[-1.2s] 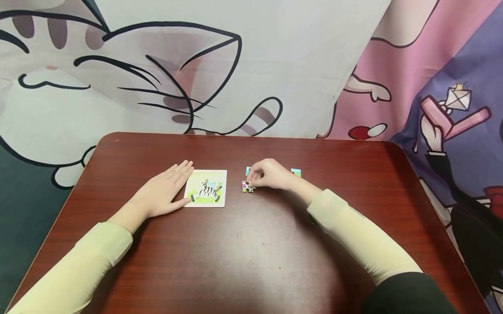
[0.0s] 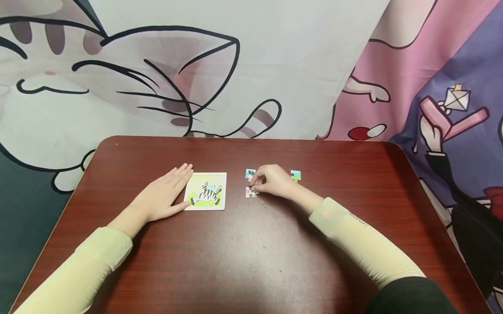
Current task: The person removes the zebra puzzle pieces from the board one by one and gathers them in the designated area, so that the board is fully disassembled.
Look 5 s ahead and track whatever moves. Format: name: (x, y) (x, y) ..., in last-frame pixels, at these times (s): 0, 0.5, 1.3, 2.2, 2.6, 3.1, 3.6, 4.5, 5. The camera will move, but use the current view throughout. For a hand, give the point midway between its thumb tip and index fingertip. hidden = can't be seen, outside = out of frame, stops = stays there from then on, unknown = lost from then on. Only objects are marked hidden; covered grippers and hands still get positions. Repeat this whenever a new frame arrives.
striped zebra-body puzzle piece: (207, 191) (207, 191) (208, 190) (207, 191) (208, 190) (207, 190) (208, 190) (220, 183) (243, 181)
right hand: (251, 189) (231, 185) (209, 186) (207, 189) (207, 188) (207, 187) (204, 185) (220, 176) (243, 174)

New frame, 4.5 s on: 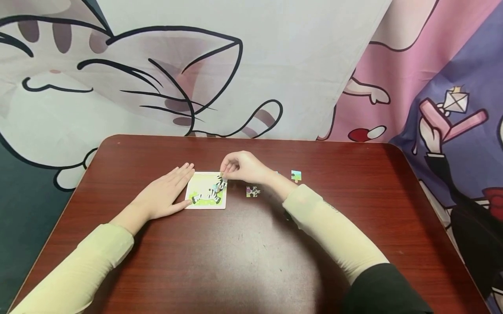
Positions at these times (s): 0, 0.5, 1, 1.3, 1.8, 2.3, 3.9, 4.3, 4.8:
striped zebra-body puzzle piece: (222, 182) (244, 180) (265, 188) (273, 192) (275, 193) (276, 194) (275, 196) hidden hidden
right hand: (222, 175) (244, 174) (267, 181) (274, 185) (276, 187) (277, 187) (245, 181) (228, 185) (218, 187)

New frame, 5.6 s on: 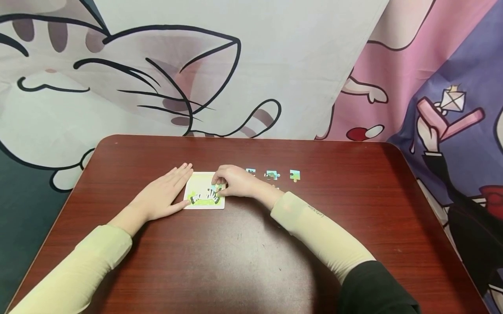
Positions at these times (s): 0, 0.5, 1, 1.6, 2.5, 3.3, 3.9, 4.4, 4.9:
blue-green zebra-tail puzzle piece: (217, 189) (217, 189) (217, 188) (216, 189) (215, 190) (223, 183) (256, 176) (282, 182) (294, 193)
right hand: (214, 191) (214, 190) (213, 188) (213, 188) (214, 191) (224, 182) (258, 175) (283, 182) (295, 191)

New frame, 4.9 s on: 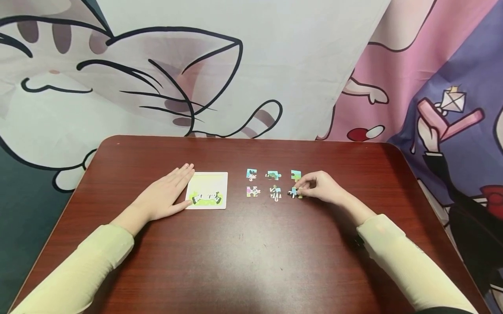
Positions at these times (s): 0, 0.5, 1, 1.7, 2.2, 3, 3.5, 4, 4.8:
right hand: (297, 191) (299, 190) (298, 190) (297, 189) (280, 187) (227, 193) (206, 194) (195, 196) (192, 198)

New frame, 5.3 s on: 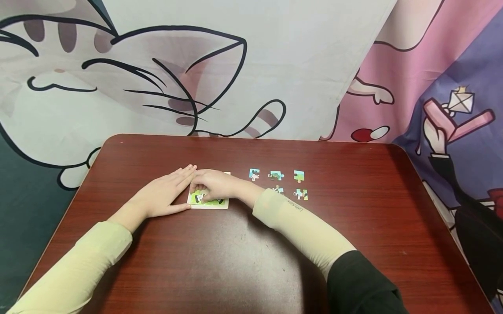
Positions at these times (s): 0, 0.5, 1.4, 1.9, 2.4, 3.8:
green zebra-hoof corner puzzle piece: (197, 199) (197, 199) (197, 199) (197, 198) (216, 199) (256, 211)
right hand: (194, 198) (195, 197) (194, 196) (194, 193) (214, 193) (254, 206)

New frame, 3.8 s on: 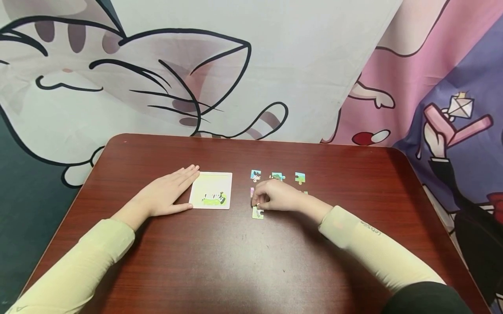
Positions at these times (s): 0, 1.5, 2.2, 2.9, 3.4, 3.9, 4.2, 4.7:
right hand: (256, 207) (244, 200) (220, 196) (208, 197) stops

